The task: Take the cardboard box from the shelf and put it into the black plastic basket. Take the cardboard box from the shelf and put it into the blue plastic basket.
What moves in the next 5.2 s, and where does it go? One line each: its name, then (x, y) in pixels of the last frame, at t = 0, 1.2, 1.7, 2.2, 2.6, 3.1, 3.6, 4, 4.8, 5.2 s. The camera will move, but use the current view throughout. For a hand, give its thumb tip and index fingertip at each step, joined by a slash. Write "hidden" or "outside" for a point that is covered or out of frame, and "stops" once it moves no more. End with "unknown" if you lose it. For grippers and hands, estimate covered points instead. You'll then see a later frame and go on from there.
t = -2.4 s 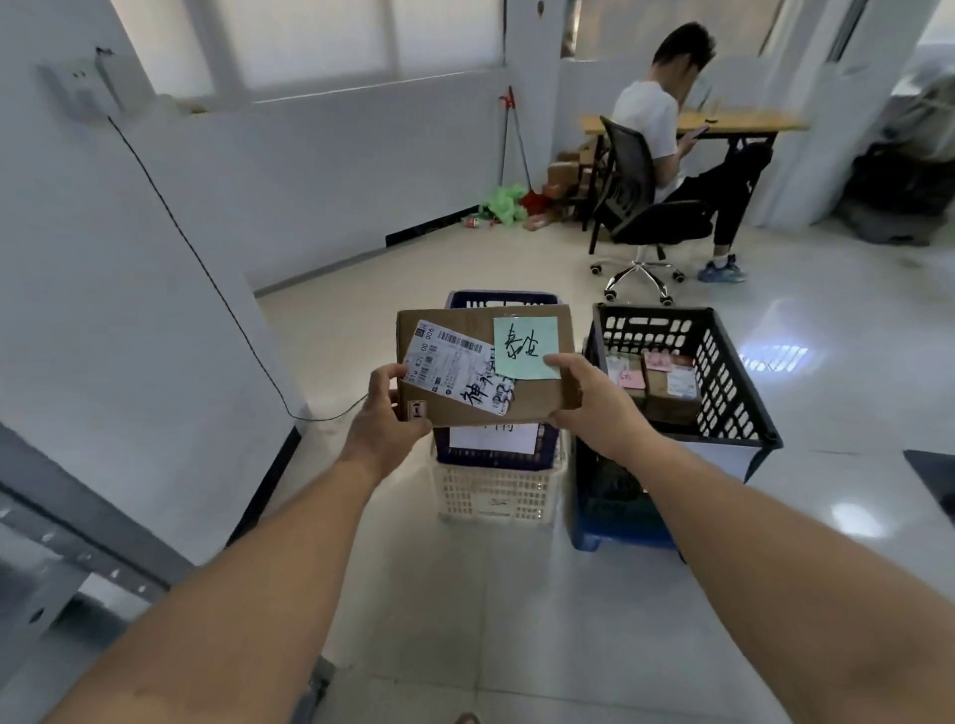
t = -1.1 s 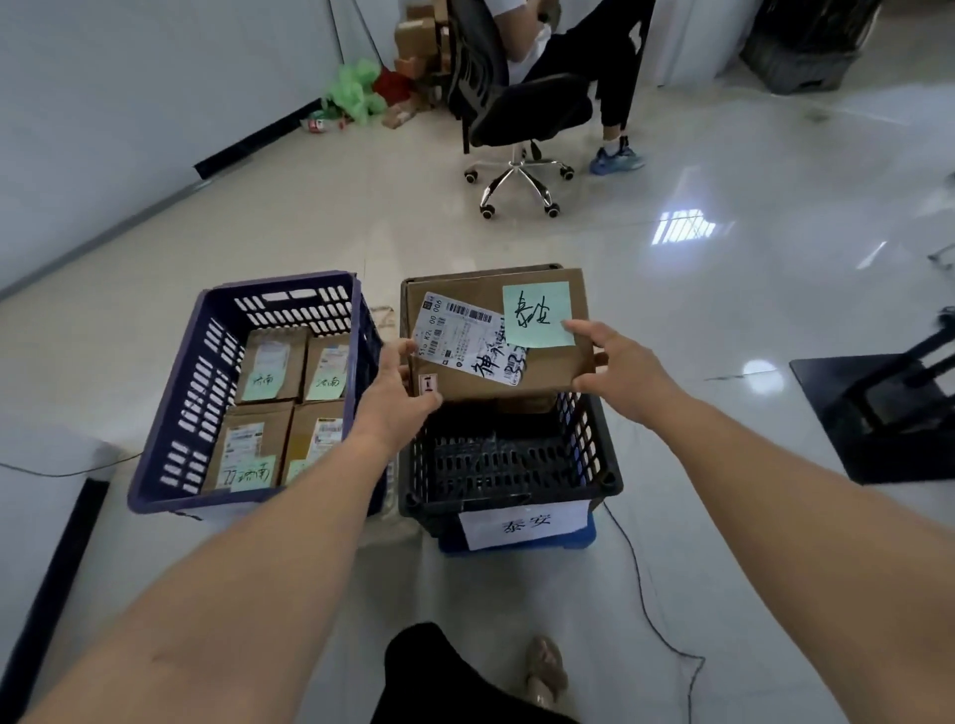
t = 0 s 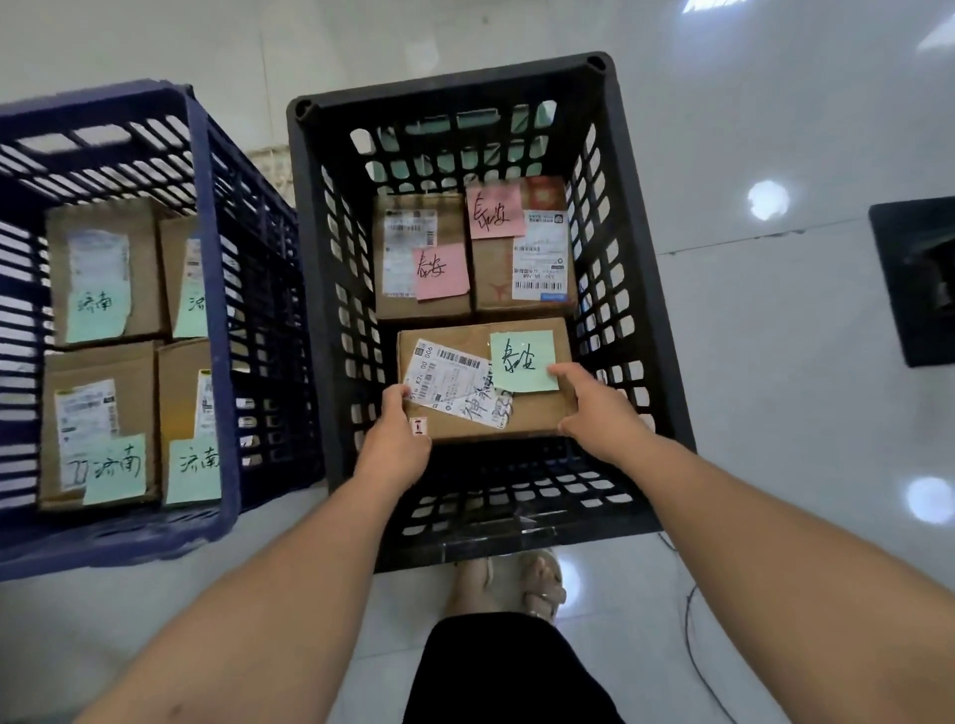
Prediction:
flat wide cardboard box with green note: (485, 379) (431, 196) (427, 194) (427, 219) stops
left hand: (419, 430)/(404, 382) (373, 264)/(370, 233) (377, 253)/(360, 199) (292, 446)/(201, 362) outside unknown
right hand: (566, 421)/(551, 360) (516, 230)/(499, 169) (508, 254)/(494, 196) (393, 399)/(361, 332) outside unknown

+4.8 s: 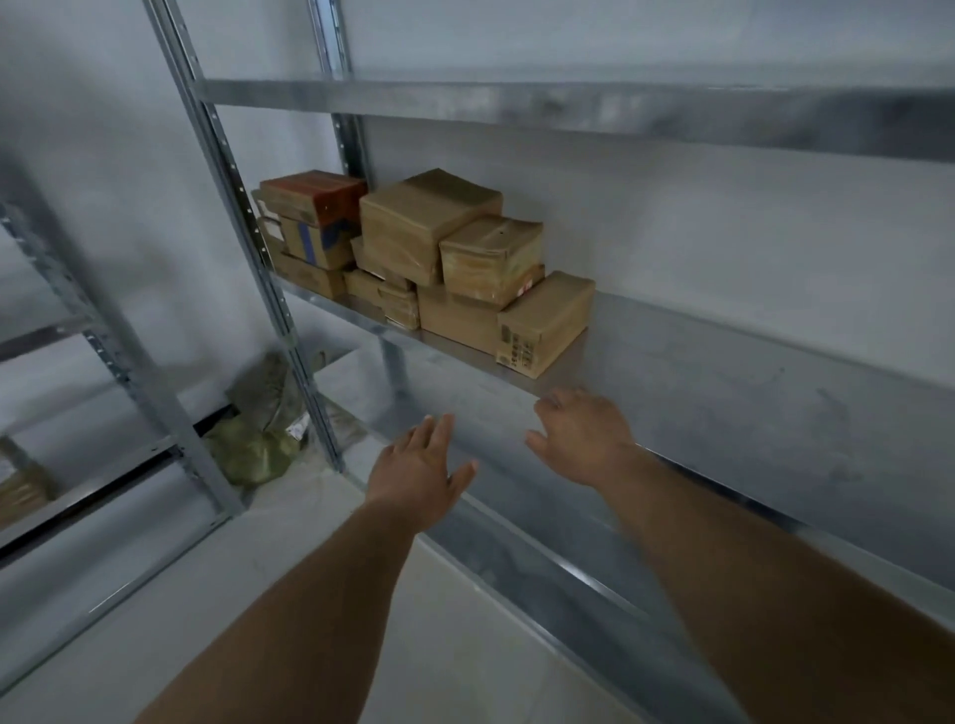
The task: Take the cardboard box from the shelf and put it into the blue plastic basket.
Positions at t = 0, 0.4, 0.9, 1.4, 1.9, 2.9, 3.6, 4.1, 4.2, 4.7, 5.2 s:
small cardboard box with green note: (492, 258) (492, 258) (498, 256) (557, 242) (658, 320) outside hidden hidden hidden hidden hidden
left hand: (474, 454)/(446, 402) (478, 321)/(459, 289) (461, 242)/(447, 234) (512, 258)/(510, 212) (639, 255)/(628, 289) outside unknown
right hand: (525, 427)/(544, 406) (537, 338)/(562, 329) (516, 230)/(527, 268) (570, 268)/(613, 216) (709, 264)/(696, 303) outside unknown

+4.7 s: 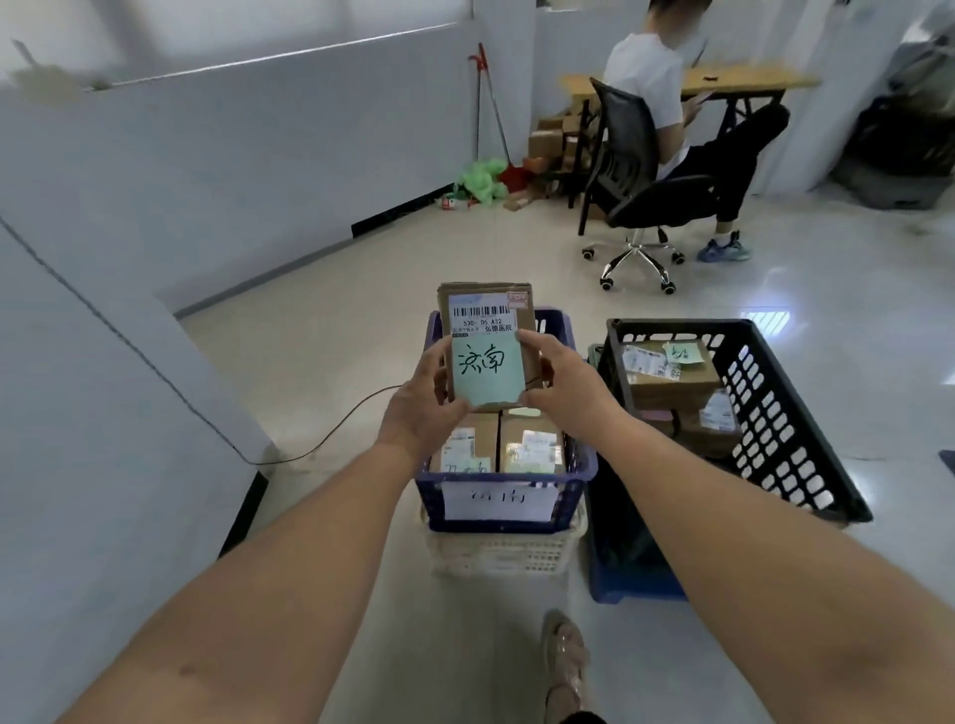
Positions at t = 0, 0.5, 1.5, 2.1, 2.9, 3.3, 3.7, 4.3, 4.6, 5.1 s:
small cardboard box with green note: (488, 345) (528, 282) (468, 352) (464, 340) (471, 348) (471, 348) hidden hidden hidden hidden
left hand: (469, 403)/(455, 336) (521, 319)/(505, 273) (454, 370)/(450, 349) (454, 360)/(450, 343) (411, 388)/(370, 371) (324, 520)/(243, 519) outside unknown
right hand: (525, 397)/(520, 331) (557, 312)/(550, 271) (484, 370)/(481, 349) (490, 358)/(483, 344) (432, 373)/(413, 359) (350, 508)/(292, 473) outside unknown

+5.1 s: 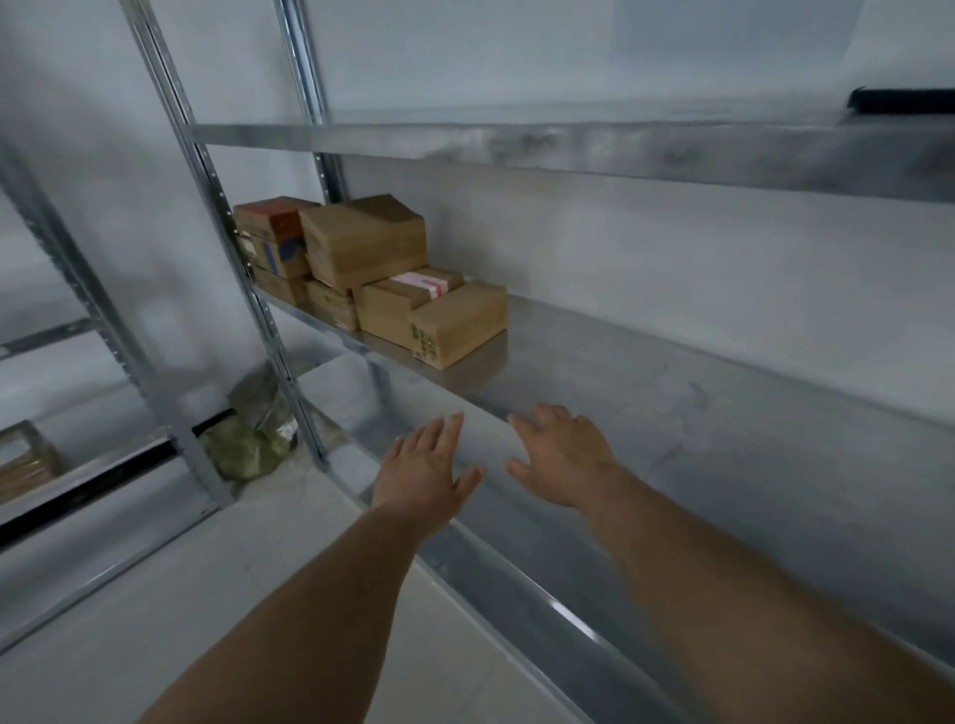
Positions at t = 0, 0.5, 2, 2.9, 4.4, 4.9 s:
long narrow cardboard box with green note: (458, 324) (458, 324) (555, 349) (697, 439) hidden hidden
left hand: (480, 458)/(456, 401) (427, 372)/(407, 340) (484, 350)/(504, 301) (617, 427)/(674, 340) unknown
right hand: (504, 455)/(513, 409) (478, 394)/(495, 366) (504, 360)/(555, 320) (664, 463)/(732, 373) unknown

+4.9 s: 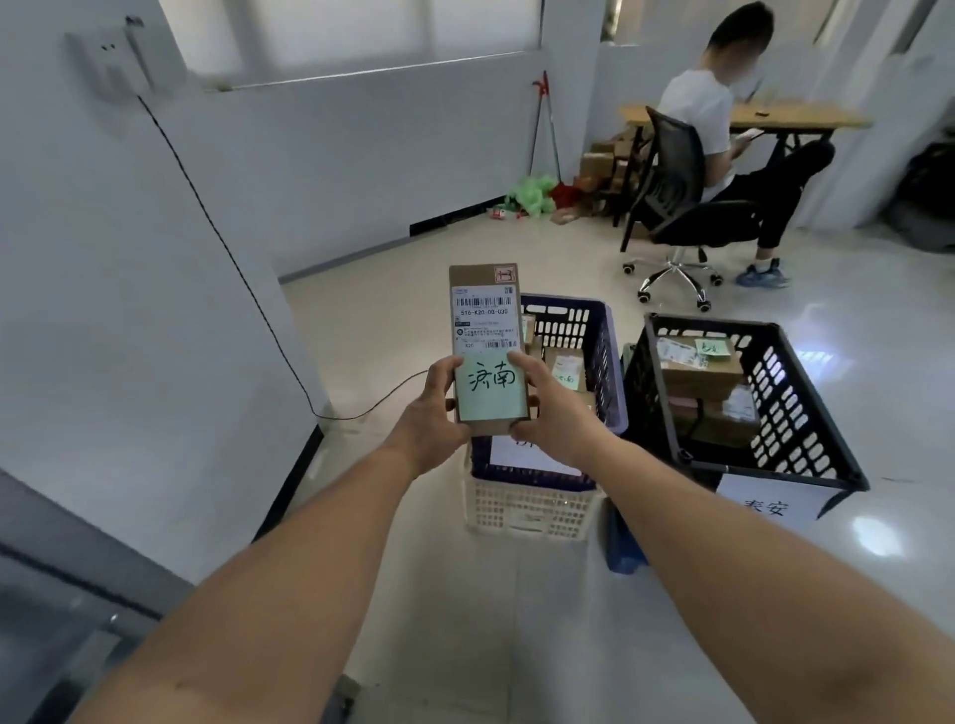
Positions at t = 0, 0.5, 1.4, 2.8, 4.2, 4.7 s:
long narrow cardboard box with green note: (488, 348) (556, 311) (527, 362) (515, 319) hidden hidden
left hand: (482, 427)/(464, 359) (544, 366)/(537, 318) (513, 395)/(511, 365) (493, 332)/(474, 309) outside unknown
right hand: (511, 432)/(512, 353) (574, 366)/(573, 313) (537, 395)/(537, 364) (514, 332)/(507, 318) outside unknown

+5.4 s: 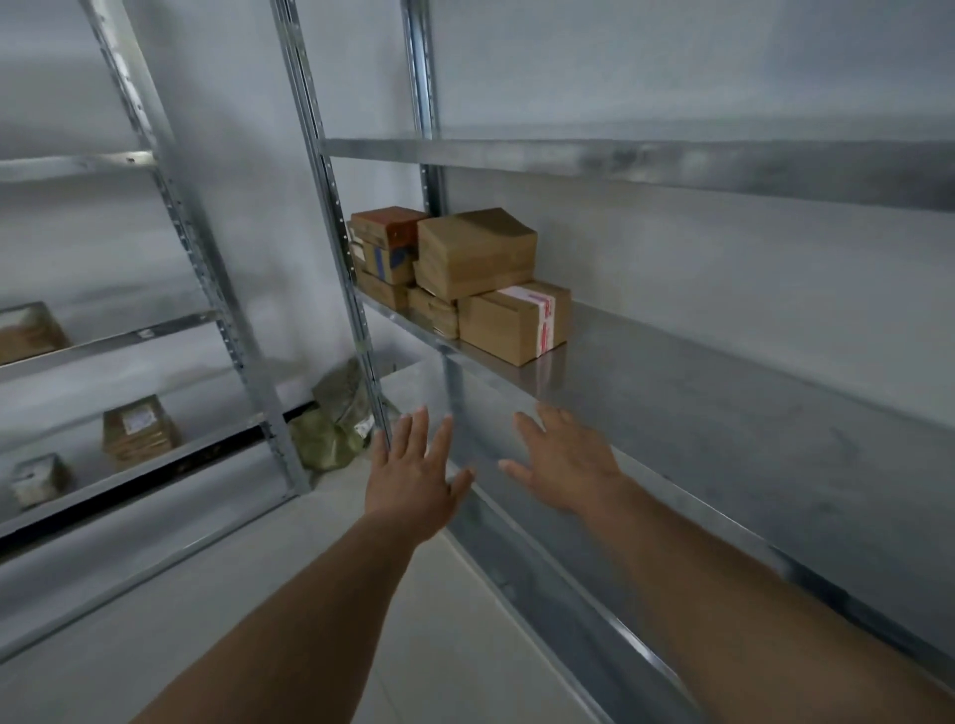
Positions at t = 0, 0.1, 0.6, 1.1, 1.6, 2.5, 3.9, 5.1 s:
large cardboard box with green note: (476, 252) (476, 252) (476, 252) (478, 256) (503, 256) (748, 365) (757, 458) outside
left hand: (474, 457)/(446, 402) (479, 433)/(453, 375) (466, 340)/(445, 289) (432, 223)/(422, 199) (448, 224)/(449, 216) (678, 287)/(676, 325) (669, 423)/(704, 435) outside
right hand: (501, 455)/(516, 402) (507, 435)/(515, 378) (497, 351)/(513, 312) (466, 236)/(489, 260) (488, 235)/(506, 239) (768, 332)/(787, 360) (700, 488)/(711, 452) unknown

